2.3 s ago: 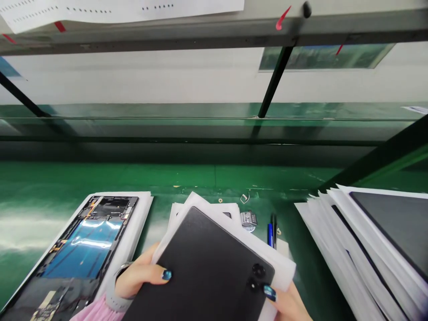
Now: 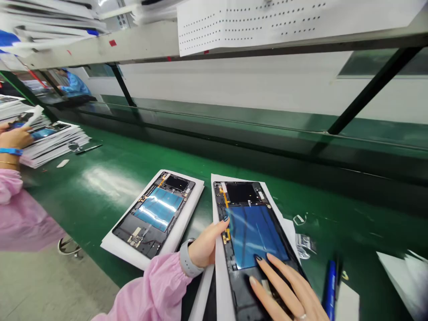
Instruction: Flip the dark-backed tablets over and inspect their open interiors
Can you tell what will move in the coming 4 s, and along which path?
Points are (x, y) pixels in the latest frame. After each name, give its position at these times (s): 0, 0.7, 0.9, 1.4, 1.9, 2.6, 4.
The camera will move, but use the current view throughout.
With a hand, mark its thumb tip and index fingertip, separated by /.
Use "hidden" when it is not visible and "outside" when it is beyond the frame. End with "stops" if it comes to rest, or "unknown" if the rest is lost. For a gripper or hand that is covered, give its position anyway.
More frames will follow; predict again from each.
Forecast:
dark-backed tablet with white foam sheet: (254, 245) (251, 242) (251, 243) (250, 239) (257, 248) (258, 259) (280, 269)
left hand: (232, 220)/(247, 224) (228, 220)/(240, 224) (228, 220)/(241, 223) (228, 219)/(237, 222) (226, 215)/(241, 219) (228, 215)/(248, 220) (236, 233)/(245, 231)
right hand: (268, 303)/(247, 282) (278, 303)/(265, 298) (277, 302)/(265, 298) (273, 297)/(269, 295) (317, 271)/(310, 245) (304, 279)/(291, 252) (308, 280)/(301, 260)

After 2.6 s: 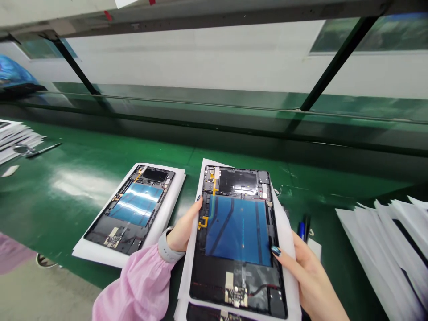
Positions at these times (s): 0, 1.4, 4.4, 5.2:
dark-backed tablet with white foam sheet: (237, 234) (257, 238) (247, 250) (239, 256)
left hand: (206, 198)/(227, 200) (215, 215)/(225, 211) (206, 222)/(217, 198) (209, 204)/(205, 215)
right hand: (276, 243)/(267, 222) (280, 242)/(276, 226) (278, 252)/(273, 245) (275, 230)/(273, 212)

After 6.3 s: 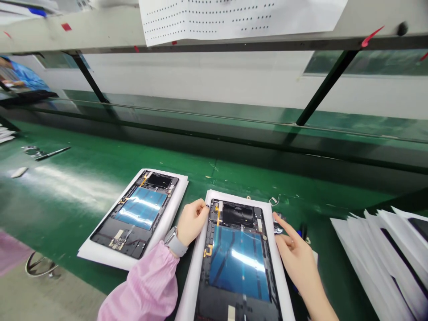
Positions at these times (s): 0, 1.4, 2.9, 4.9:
dark-backed tablet with white foam sheet: (237, 260) (236, 262) (236, 261) (137, 200)
stack of tablets layered with white foam sheets: (236, 276) (236, 276) (235, 275) (141, 228)
left hand: (205, 208)/(201, 216) (207, 207)/(202, 216) (199, 242)/(195, 233) (113, 177)/(128, 191)
right hand: (275, 234)/(273, 215) (316, 226)/(277, 219) (286, 236)/(287, 241) (164, 193)/(163, 194)

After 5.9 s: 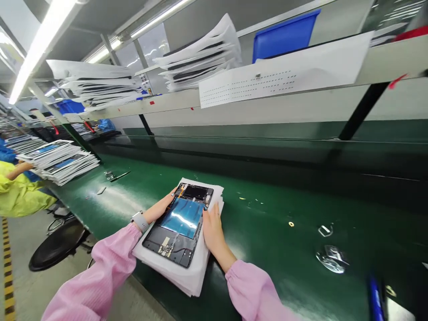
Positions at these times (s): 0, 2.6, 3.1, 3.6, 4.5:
dark-backed tablet with white foam sheet: hidden (328, 240) (293, 245) (270, 248) (293, 261)

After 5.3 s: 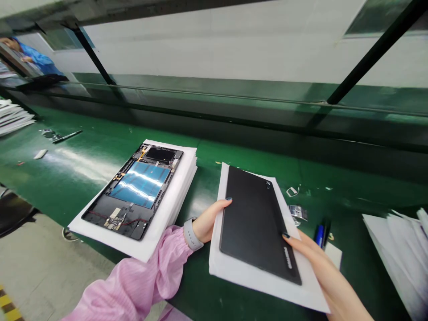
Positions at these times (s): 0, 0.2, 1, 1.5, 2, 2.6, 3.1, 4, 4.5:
dark-backed tablet with white foam sheet: (255, 223) (257, 230) (295, 240) (291, 243) (254, 228) (263, 257) (259, 254) (241, 219) (256, 216)
left hand: (231, 201)/(244, 209) (235, 216)/(250, 222) (243, 257)/(258, 228) (241, 257)/(252, 235) (233, 219)/(236, 227) (226, 249)/(226, 246) (222, 246)/(217, 247) (221, 199)/(229, 205) (232, 204)/(238, 207)
right hand: (282, 231)/(275, 222) (272, 239)/(263, 224) unknown

